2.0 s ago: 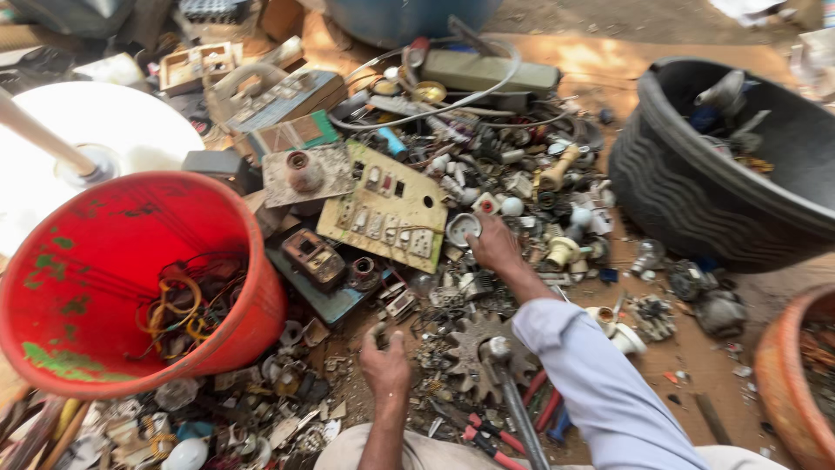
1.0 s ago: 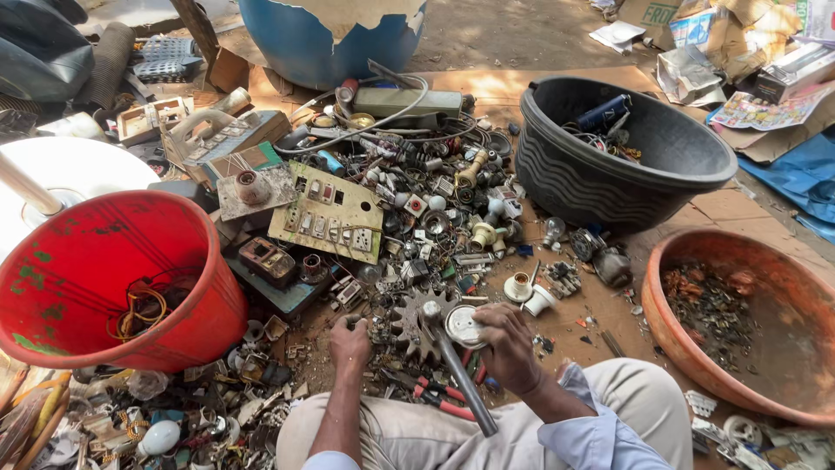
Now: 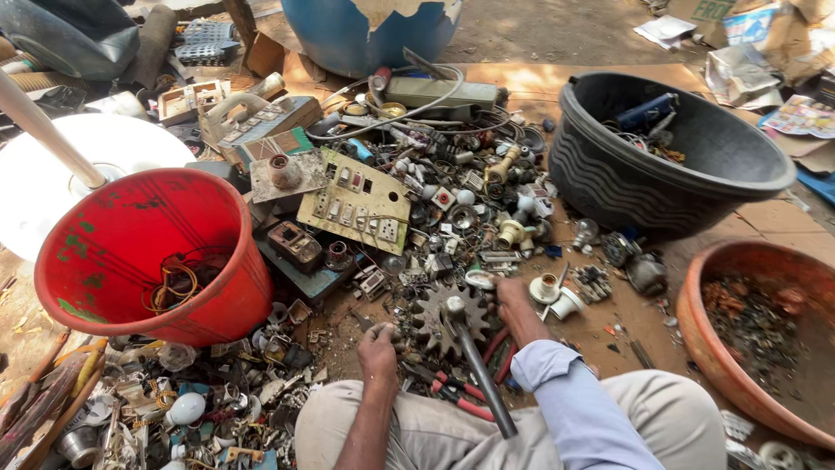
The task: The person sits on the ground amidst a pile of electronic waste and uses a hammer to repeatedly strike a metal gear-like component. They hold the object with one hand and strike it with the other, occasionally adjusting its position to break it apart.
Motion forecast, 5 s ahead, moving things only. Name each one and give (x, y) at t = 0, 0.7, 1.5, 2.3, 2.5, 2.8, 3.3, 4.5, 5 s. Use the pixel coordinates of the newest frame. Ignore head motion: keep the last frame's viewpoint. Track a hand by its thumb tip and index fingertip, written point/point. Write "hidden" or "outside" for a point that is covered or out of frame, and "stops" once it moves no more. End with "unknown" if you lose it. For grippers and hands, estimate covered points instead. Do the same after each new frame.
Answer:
hammer with dark handle: (476, 362) (476, 362) (476, 362) (476, 362) (476, 362) (476, 362) (476, 362) (465, 349) (477, 345)
round white plastic fitting: (480, 279) (486, 269) (499, 258) stops
small dark metal part: (376, 332) (365, 329) hidden (449, 361) (447, 360) (450, 359) (455, 358) (402, 323) (403, 323)
left hand: (389, 327)/(391, 325) (376, 323)/(377, 320) (384, 345)/(384, 329) (452, 376)/(452, 372) (450, 375)/(451, 370) (389, 357)/(385, 360) (456, 369)/(454, 353) (408, 327)/(409, 317) (410, 325)/(410, 315)
right hand: (492, 277)/(489, 282) (501, 268)/(494, 271) (502, 376)/(495, 364) (465, 370)/(463, 358) (470, 360)/(464, 361) (483, 344)/(475, 351) (466, 359)/(465, 340) (457, 350)/(464, 352) (466, 344)/(469, 350)

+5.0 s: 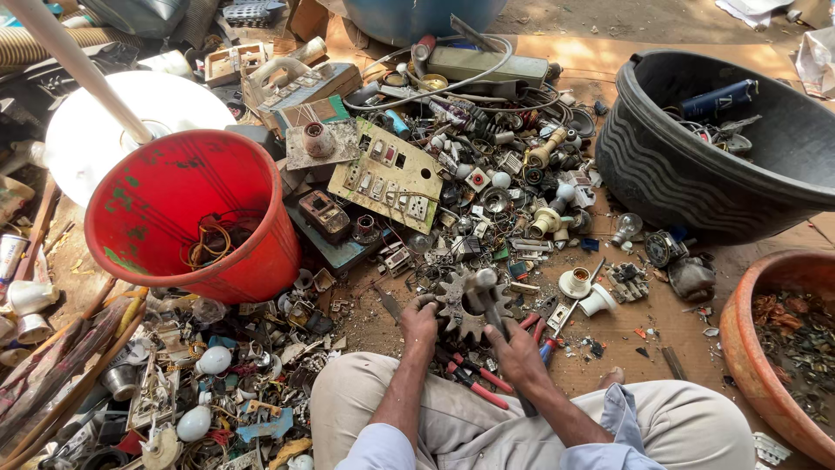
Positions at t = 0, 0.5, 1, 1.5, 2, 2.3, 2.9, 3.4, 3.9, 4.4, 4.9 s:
small dark metal part: (427, 303) (441, 302) (438, 304) (466, 338) (447, 344) (477, 368) hidden hidden hidden hidden hidden
left hand: (433, 305)/(434, 296) (437, 309)/(437, 291) (448, 305)/(447, 301) (467, 336)/(474, 336) (442, 343)/(444, 336) (468, 363)/(468, 357) (365, 336)/(353, 334) (246, 378)/(246, 380) (287, 306)/(290, 309) (424, 280)/(419, 282) (427, 276)/(422, 276)
right hand: (488, 329)/(491, 336) (480, 337)/(488, 337) (490, 338)/(496, 353) (478, 346)/(475, 332) (505, 351)/(502, 346) (494, 386)/(491, 366) (632, 341)/(633, 331) (820, 314)/(834, 308) (539, 307)/(545, 288) (497, 256)/(499, 247) (470, 210)/(473, 201)

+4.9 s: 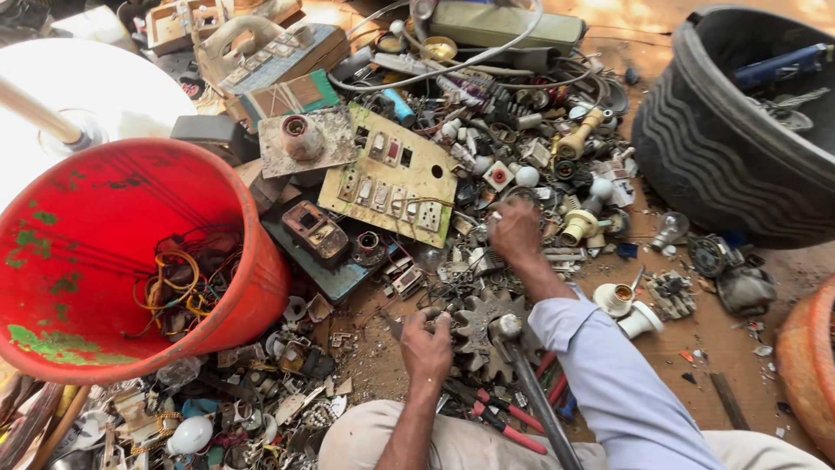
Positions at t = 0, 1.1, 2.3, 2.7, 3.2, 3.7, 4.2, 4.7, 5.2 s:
hammer with dark handle: (534, 389) (534, 389) (534, 389) (534, 389) (534, 389) (534, 389) (534, 389) (527, 389) (596, 389)
dark round metal socket: hidden hidden hidden (580, 170) (591, 196) (547, 281) (498, 319) (429, 327) (471, 336)
left hand: (445, 314)/(437, 311) (447, 315)/(444, 314) (444, 318)/(441, 317) (445, 315)/(443, 316) (449, 315)/(446, 314) (449, 315)/(442, 312) (513, 351)/(481, 292) (448, 328)/(424, 305) (472, 357)/(460, 310)
right hand: (491, 221)/(493, 209) (484, 217)/(494, 207) (564, 210)/(570, 207) (564, 186)/(577, 193) (603, 199)/(602, 193) (550, 255)/(536, 264) (517, 304)/(509, 306) (517, 369)/(523, 363) (590, 401)/(584, 375)

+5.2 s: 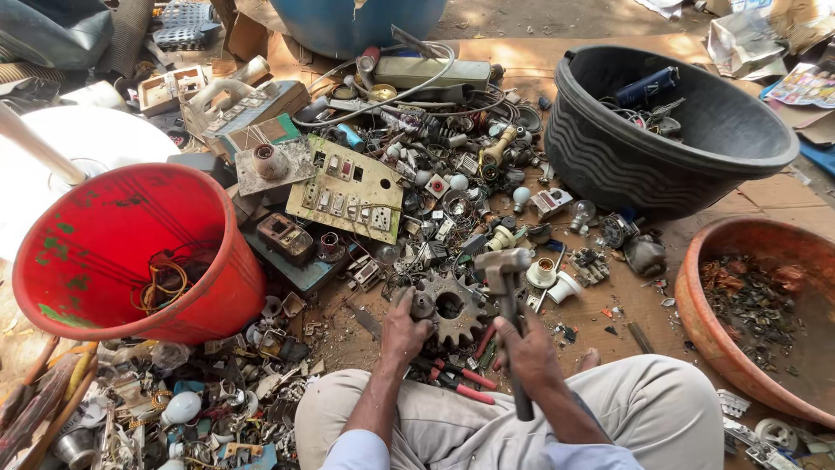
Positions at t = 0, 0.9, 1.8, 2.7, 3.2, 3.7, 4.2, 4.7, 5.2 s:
hammer with dark handle: (511, 320) (470, 326) (451, 322) (477, 333) (473, 324) (481, 330) (496, 330) (478, 336) (512, 340)
dark round metal socket: (420, 304) (418, 312) (409, 300) (423, 310) (426, 311) (430, 307) (438, 302) (438, 305) (420, 306)
left hand: (422, 322)/(409, 284) (424, 325)/(411, 304) (418, 314)/(398, 287) (425, 328)/(416, 295) (433, 329)/(418, 298) (437, 324)/(424, 292) (447, 319)/(432, 290) (447, 317)/(437, 295) (439, 308)/(437, 302)
right hand: (501, 321)/(499, 308) (461, 333)/(469, 310) (441, 330)/(449, 309) (467, 338)/(471, 322) (465, 329)/(470, 307) (475, 339)/(480, 314) (488, 331)/(484, 326) (469, 338)/(477, 324) (505, 337)/(498, 336)

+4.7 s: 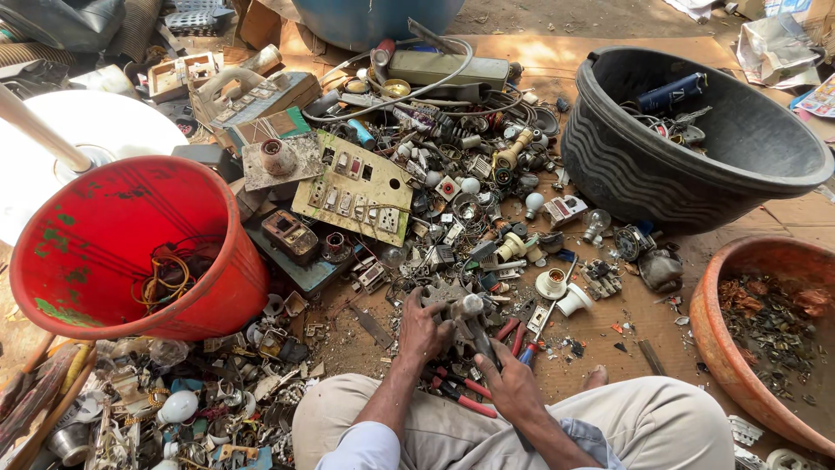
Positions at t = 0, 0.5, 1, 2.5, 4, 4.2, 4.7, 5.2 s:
hammer with dark handle: (488, 351) (525, 359) (522, 364) (477, 382) (466, 366) (472, 362) (474, 353) (539, 378)
dark round metal socket: (446, 313) (428, 315) (407, 317) (426, 334) (428, 336) (427, 332) (432, 323) (434, 326)
left hand: (455, 327)/(446, 303) (448, 317)/(446, 310) (416, 317)/(413, 320) (433, 352)/(419, 333) (438, 350)/(420, 333) (439, 351)/(420, 339) (446, 341)/(422, 310) (446, 343)/(421, 309)
right hand: (478, 354)/(487, 338) (518, 357)/(510, 354) (512, 359)/(508, 371) (472, 400)/(481, 361) (461, 373)/(467, 345) (468, 377)/(475, 340) (472, 369)/(479, 338) (497, 385)/(500, 358)

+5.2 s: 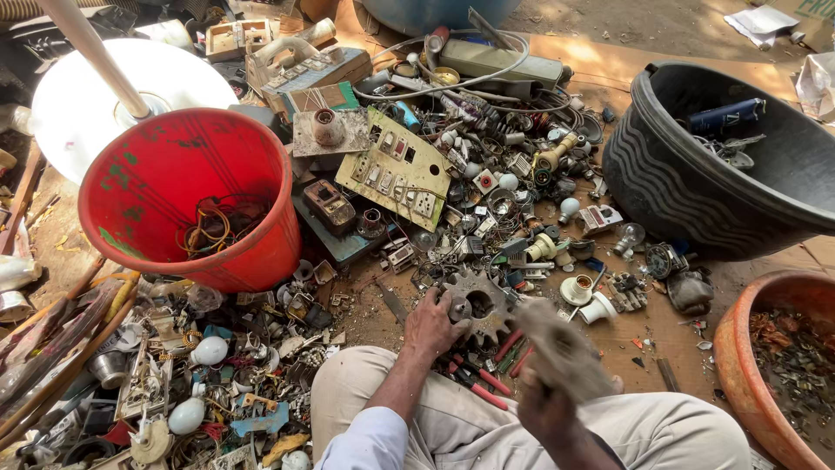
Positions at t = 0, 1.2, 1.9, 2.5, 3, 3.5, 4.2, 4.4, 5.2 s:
hammer with dark handle: (564, 366) (488, 341) (489, 339) (490, 333) (500, 345) (501, 349) (481, 339) (485, 331) (471, 314)
dark round metal socket: (459, 309) (445, 313) (442, 313) (443, 312) (434, 306) stops
left hand: (469, 327)/(448, 292) (453, 332)/(436, 321) (454, 326)/(432, 310) (452, 324)/(439, 310) (445, 314)/(430, 308) (449, 308)/(432, 301) (453, 320)/(435, 307) stops
right hand: (521, 367)/(527, 342) (485, 357)/(493, 326) (483, 353)/(491, 328) (485, 346)/(494, 316) (492, 347)/(497, 324) (491, 346)/(488, 343) (476, 345)/(485, 321) (480, 344)/(489, 322) (473, 326)/(476, 300)

